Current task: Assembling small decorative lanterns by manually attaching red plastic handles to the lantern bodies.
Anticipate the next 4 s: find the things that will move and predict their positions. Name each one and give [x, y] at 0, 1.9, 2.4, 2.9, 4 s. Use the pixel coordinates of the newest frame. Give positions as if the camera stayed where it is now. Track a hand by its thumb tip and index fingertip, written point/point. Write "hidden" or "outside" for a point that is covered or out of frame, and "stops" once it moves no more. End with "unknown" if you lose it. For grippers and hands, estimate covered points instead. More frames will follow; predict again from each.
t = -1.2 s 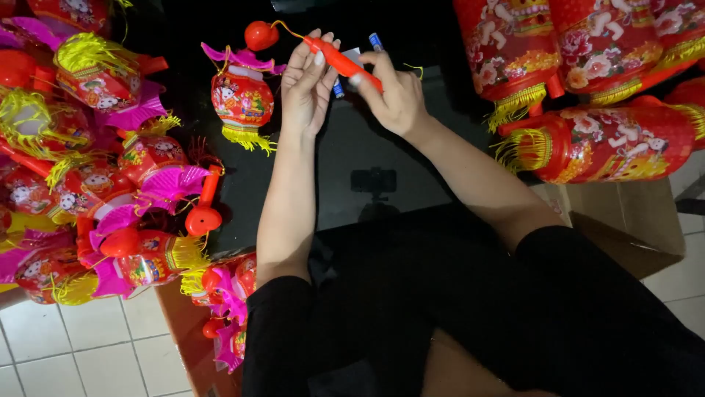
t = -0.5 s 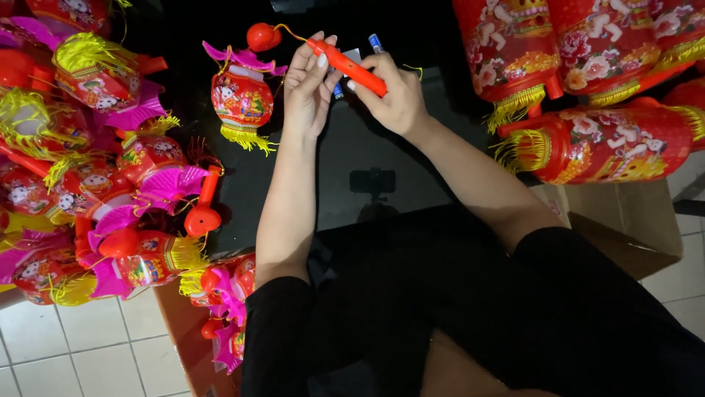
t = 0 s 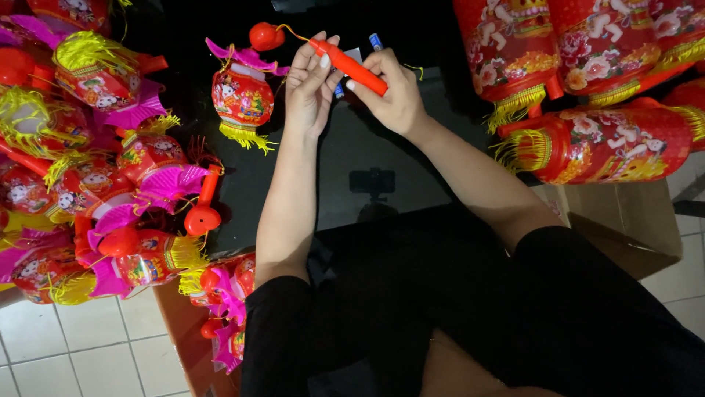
small red lantern with pink roof and red handle: [242, 97] hidden [341, 234] [230, 355] [251, 290]
left hand: [329, 62]/[324, 36] [341, 121]/[325, 143] [355, 267]/[341, 245] [208, 364]/[209, 367] unknown

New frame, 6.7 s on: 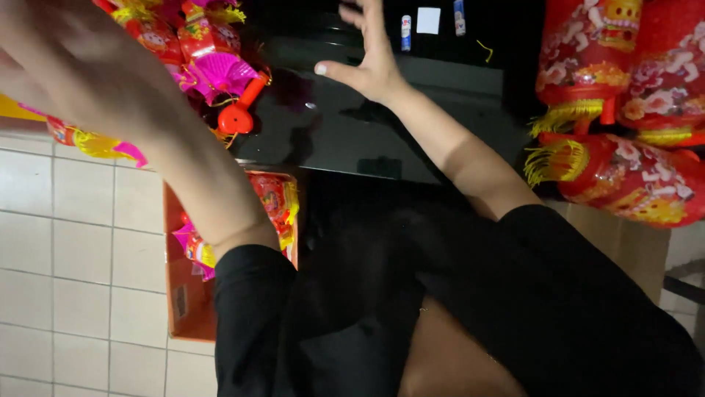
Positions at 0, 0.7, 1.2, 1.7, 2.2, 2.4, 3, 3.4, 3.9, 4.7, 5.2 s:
small red lantern with pink roof and red handle: hidden [418, 84] [419, 74] [428, 163] [418, 124] [389, 69] [379, 68] [387, 74] [389, 75] [390, 74] [378, 70]
left hand: outside/[26, 9] [372, 123]/[388, 105] [439, 164]/[441, 143] [381, 166]/[408, 64] [394, 158]/[408, 94] [381, 101]/[381, 51] [366, 86]/[366, 50] [379, 97]/[379, 56] [382, 95]/[388, 61] [381, 93]/[387, 60] [393, 97]/[367, 49]
right hand: [321, 64]/outside [410, 103]/[437, 58] [430, 123]/[439, 103] [485, 139]/[481, 120] [510, 80]/[505, 66] [495, 61]/[488, 65] [462, 75]/[443, 65] [458, 78]/[440, 69] [458, 78]/[437, 71] [458, 77]/[433, 82] [455, 73]/[438, 60]

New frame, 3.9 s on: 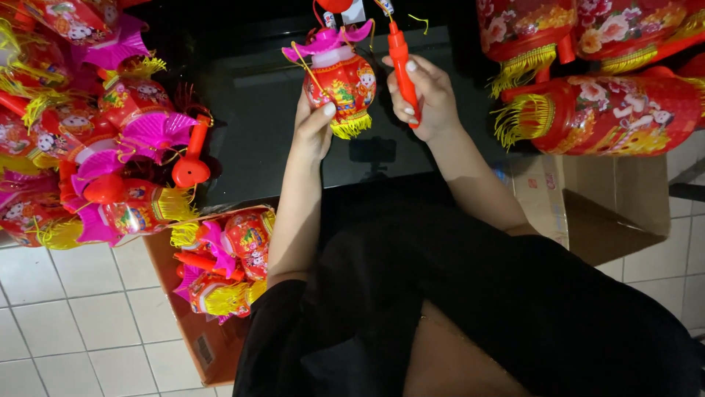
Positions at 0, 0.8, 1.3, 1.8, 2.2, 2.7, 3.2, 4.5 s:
small red lantern with pink roof and red handle: [338, 83] [339, 81] [325, 81] [255, 84] [253, 96] [250, 96] [248, 100] [241, 105]
left hand: [336, 107]/[333, 67] [334, 105]/[332, 67] [349, 104]/[306, 64] [283, 108]/[224, 97] [369, 32]/[373, 7] outside [344, 0]/outside outside
right hand: [410, 64]/[387, 61] [409, 64]/[386, 75] [404, 60]/[385, 49] [387, 64]/[374, 51] [377, 47]/[369, 33] [377, 16]/[361, 15] [387, 1]/[378, 3] outside

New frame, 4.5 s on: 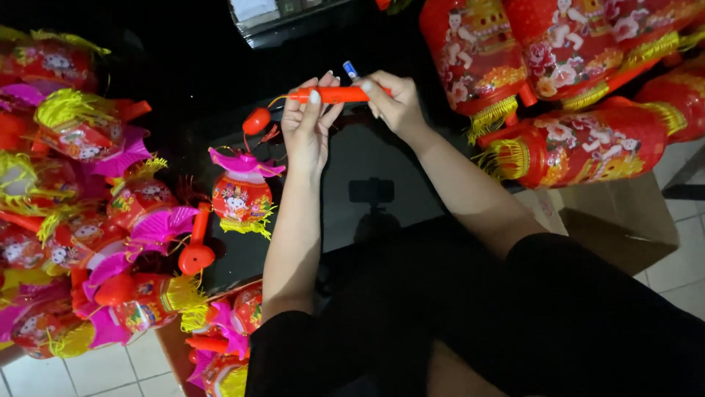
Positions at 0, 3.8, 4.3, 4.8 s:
left hand: [315, 96]/[314, 82] [312, 98]/[340, 110] [321, 101]/[335, 103] [305, 98]/[321, 103]

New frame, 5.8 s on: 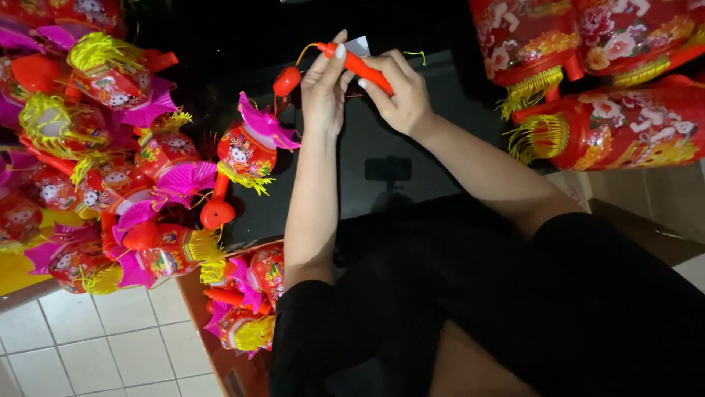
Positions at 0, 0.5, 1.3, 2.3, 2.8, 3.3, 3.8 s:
small red lantern with pink roof and red handle: [249, 151] [251, 138] [249, 130] [254, 124] [255, 124] [256, 117] [256, 114]
left hand: [341, 51]/[343, 36] [346, 57]/[344, 35] [343, 54]/[347, 38] [356, 56]/[347, 29] [354, 58]/[344, 32] [362, 57]/[352, 37] [357, 60]/[354, 31]
right hand: [366, 79]/[364, 60] [373, 71]/[367, 59] [376, 67]/[368, 61] [383, 54]/[377, 53] [376, 69]/[367, 64] [371, 77]/[372, 66] [383, 59]/[378, 61]

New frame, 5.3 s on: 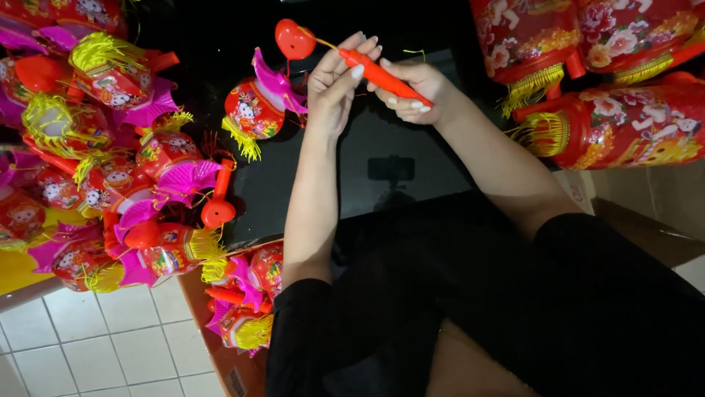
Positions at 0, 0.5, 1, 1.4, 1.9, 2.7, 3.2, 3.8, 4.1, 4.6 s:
small red lantern with pink roof and red handle: [254, 109] [256, 108] [273, 100] [310, 103] [338, 110] [351, 114] [360, 130] [383, 162] [391, 175] [394, 167]
left hand: [362, 69]/[359, 35] [365, 83]/[361, 47] [334, 109]/[326, 106] [331, 103]/[288, 61] [313, 100]/[329, 96] [330, 118]/[337, 92] [344, 138]/[346, 113] [384, 198]/[386, 174] [387, 200]/[398, 224] [383, 191]/[375, 143]
right hand: [387, 62]/[368, 90] [386, 80]/[370, 97] [386, 71]/[381, 54] [396, 71]/[390, 34] [397, 72]/[390, 87] [411, 71]/[393, 87] [405, 89]/[383, 94] [455, 182]/[432, 177] [477, 203]/[441, 201] [437, 145]/[429, 127]

